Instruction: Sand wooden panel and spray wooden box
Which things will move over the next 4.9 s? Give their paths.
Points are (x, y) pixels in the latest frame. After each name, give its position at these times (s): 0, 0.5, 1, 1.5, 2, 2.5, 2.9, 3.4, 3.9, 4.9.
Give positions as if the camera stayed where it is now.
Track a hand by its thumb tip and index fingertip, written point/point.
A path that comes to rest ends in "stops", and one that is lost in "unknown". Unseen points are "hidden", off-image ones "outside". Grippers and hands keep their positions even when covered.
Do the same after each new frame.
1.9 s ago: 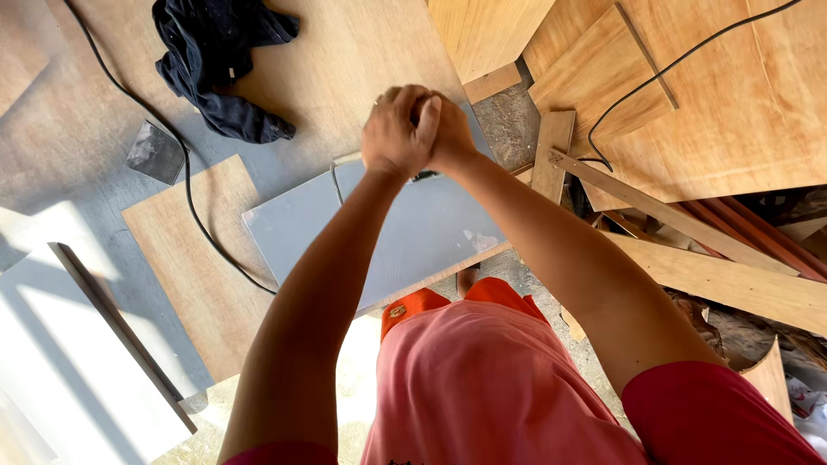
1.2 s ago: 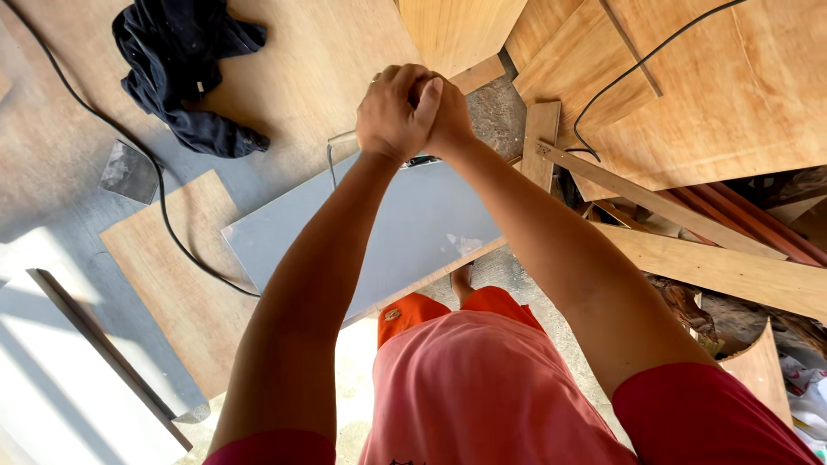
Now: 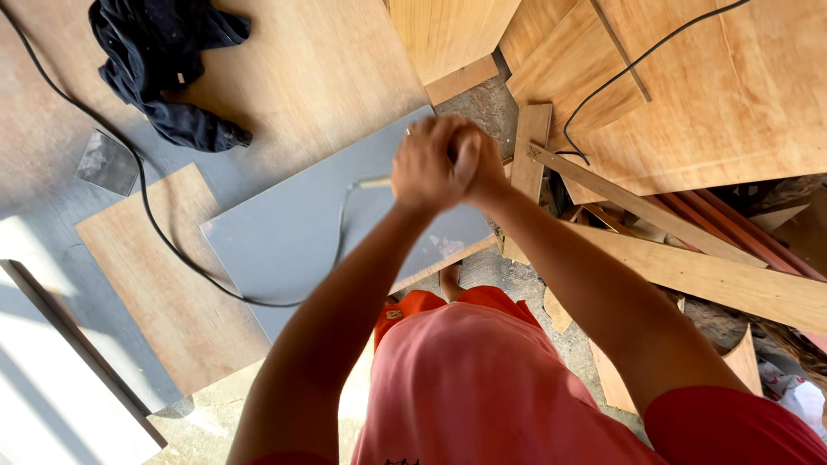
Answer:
blue corded electric palm sander: (439, 178) (423, 126) (466, 252) (414, 164) (394, 256) (364, 201) (373, 254) (319, 216) (304, 244) (256, 208)
left hand: (473, 141)/(464, 127) (446, 71)/(443, 70) (506, 234)/(491, 207) (447, 117)/(437, 110) (424, 231)/(411, 204) (377, 167)/(378, 154) (386, 230)/(376, 204) (319, 184)/(325, 170) (310, 215)/(306, 198) (290, 312)/(284, 303)
right hand: (433, 143)/(451, 165) (402, 67)/(424, 97) (467, 227)/(483, 244) (393, 109)/(417, 138) (384, 226)/(410, 242) (352, 180)/(363, 182) (368, 230)/(374, 230) (304, 192)/(311, 181) (293, 236)/(308, 233) (215, 173)/(250, 180)

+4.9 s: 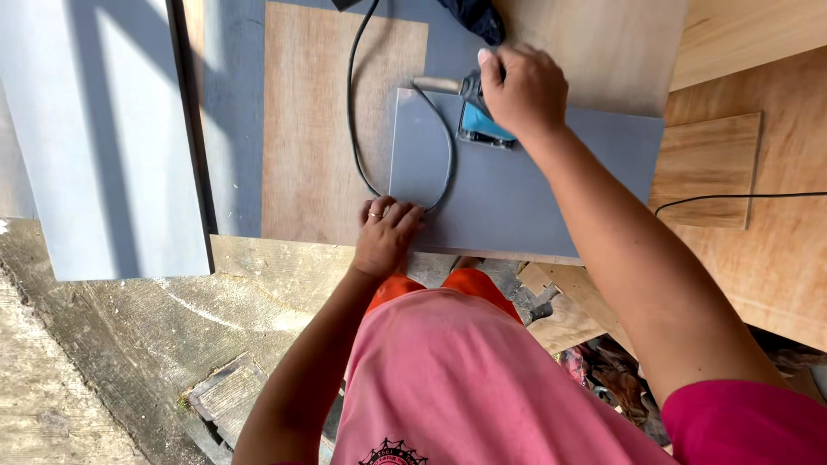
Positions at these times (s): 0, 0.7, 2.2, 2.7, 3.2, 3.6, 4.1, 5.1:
blue corded electric palm sander: (488, 110) (430, 179) (400, 210) (416, 141) (438, 236) (456, 117) (470, 239) (491, 241)
left hand: (421, 221)/(420, 210) (436, 140)/(440, 124) (428, 193)/(423, 162) (442, 102)/(440, 90) (472, 223)/(464, 195) (489, 65)/(485, 57) (509, 231)/(500, 199) (536, 240)/(527, 204)
right hand: (488, 52)/(503, 80) (440, 157)/(445, 164) (388, 188)/(403, 174) (407, 114)/(418, 101) (436, 216)/(438, 202) (445, 90)/(456, 80) (457, 222)/(473, 209) (480, 225)/(491, 212)

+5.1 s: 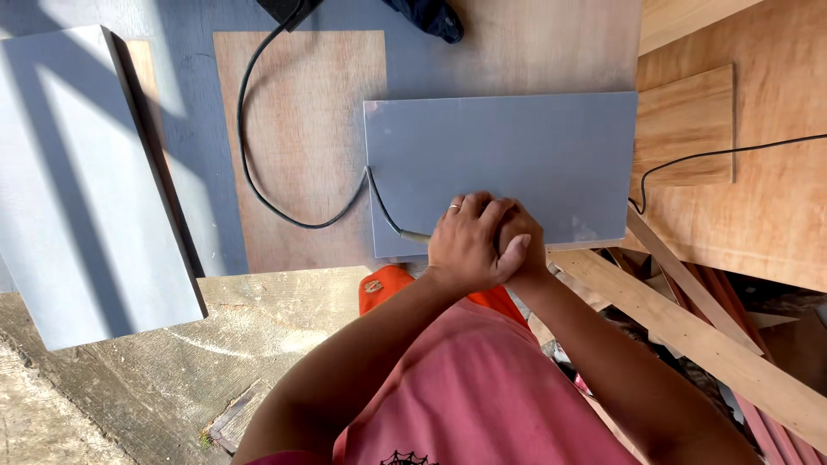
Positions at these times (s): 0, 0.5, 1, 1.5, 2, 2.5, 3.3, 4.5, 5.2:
blue corded electric palm sander: (481, 245) (492, 140) (517, 180) (527, 218) (546, 123) (568, 241) (595, 211) (605, 250) (390, 251)
left hand: (525, 241)/(511, 205) (533, 94)/(529, 82) (570, 164)/(560, 141) (577, 206)/(567, 174) (613, 77)/(594, 61) (620, 239)/(607, 202) (662, 197)/(646, 171) (668, 251)/(658, 211) (314, 269)/(328, 257)
right hand: (468, 229)/(478, 213) (483, 102)/(492, 104) (509, 154)/(517, 144) (512, 193)/(521, 189) (531, 81)/(543, 82) (551, 218)/(561, 214) (586, 183)/(594, 172) (593, 225)/(593, 219) (371, 229)/(390, 234)

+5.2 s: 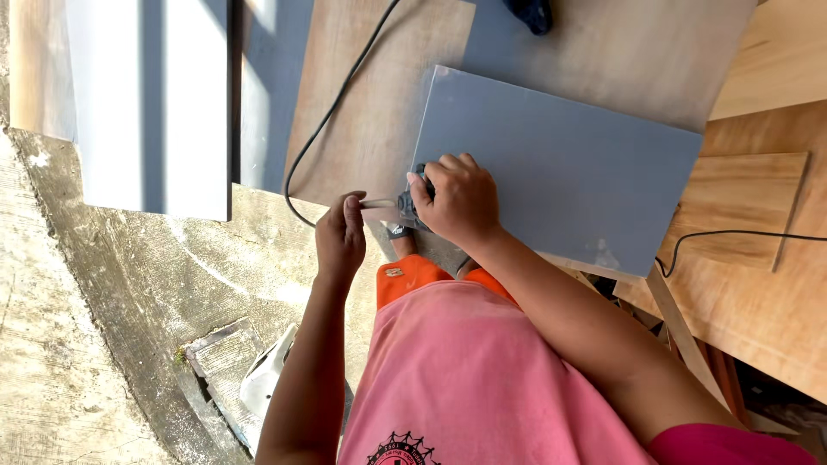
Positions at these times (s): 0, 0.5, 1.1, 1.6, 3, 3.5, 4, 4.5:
blue corded electric palm sander: (426, 204) (518, 192) (667, 219) (470, 152) (621, 156) (453, 87) (518, 94) (693, 138)
left hand: (350, 199)/(365, 195) (468, 169)/(464, 165) (556, 189)/(558, 178) (364, 174)/(365, 175) (493, 164)/(491, 171) (358, 151)/(361, 153) (412, 146)/(418, 142) (558, 165)/(554, 170)
right hand: (416, 176)/(432, 189) (516, 161)/(525, 184) (685, 191)/(689, 214) (459, 124)/(477, 141) (630, 115)/(647, 145) (436, 42)/(467, 66) (514, 40)/(538, 71) (734, 85)/(734, 129)

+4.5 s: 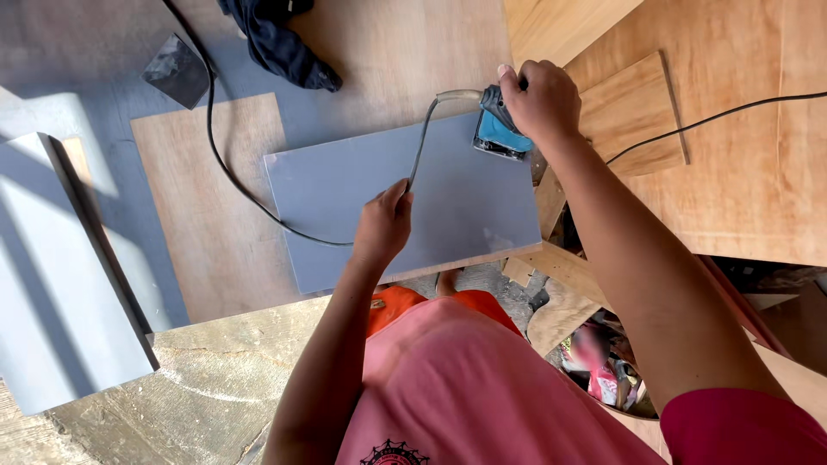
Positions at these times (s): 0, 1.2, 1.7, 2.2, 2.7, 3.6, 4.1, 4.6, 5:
blue corded electric palm sander: (504, 121) (261, 214) (303, 293) (494, 234) (456, 241) (353, 227) (465, 222) (475, 179) (392, 188)
left hand: (405, 198)/(404, 203) (227, 300)/(238, 297) (255, 308)/(278, 327) (350, 262)/(348, 260) (368, 274)/(365, 260) (365, 258)/(324, 230) (470, 251)/(456, 216) (409, 207)/(395, 179) (254, 189)/(246, 199)
right hand: (507, 67)/(529, 99) (218, 190)/(251, 190) (277, 315)/(305, 293) (488, 206)/(507, 221) (438, 261)/(458, 217) (318, 215)/(356, 185) (444, 199)/(477, 198) (461, 160)/(488, 156) (367, 172)/(391, 162)

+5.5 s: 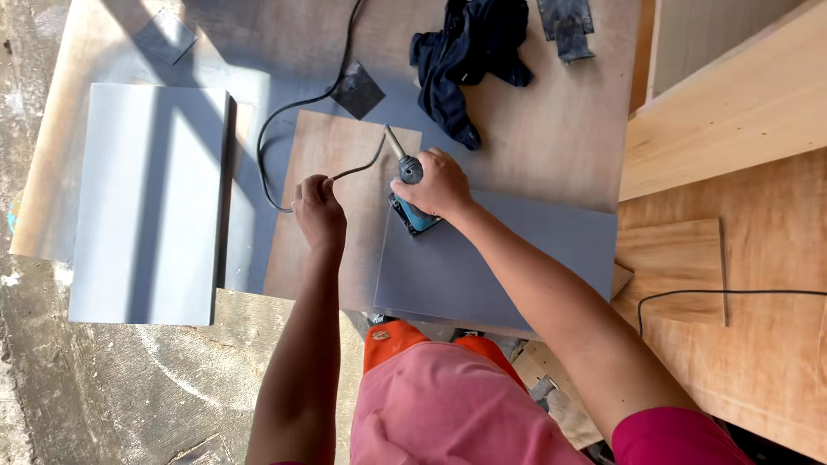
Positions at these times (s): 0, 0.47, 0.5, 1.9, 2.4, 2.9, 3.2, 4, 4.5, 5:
blue corded electric palm sander: (416, 200) (380, 72) (379, 67) (384, 59) stops
dark navy cloth rag: (465, 58) (465, 58) (465, 58) (465, 58) (475, 42) (622, 159) (520, 224) (454, 220) (728, 293) (481, 257)
left hand: (328, 178)/(323, 183) (315, 146)/(310, 130) (322, 147)/(314, 129) (408, 249)/(409, 227) (427, 204)/(422, 183) (535, 171)/(515, 116) (397, 242)/(399, 214) (447, 314)/(395, 268) (448, 308)/(396, 264) (409, 304)/(393, 262)
right hand: (398, 185)/(417, 175) (366, 37)/(393, 44) (366, 32)/(392, 40) (492, 182)/(496, 173) (468, 83)/(474, 76) (646, 167)/(661, 121) (506, 213)/(526, 193) (396, 220)/(394, 203) (750, 256)/(767, 223) (469, 236)/(502, 203)

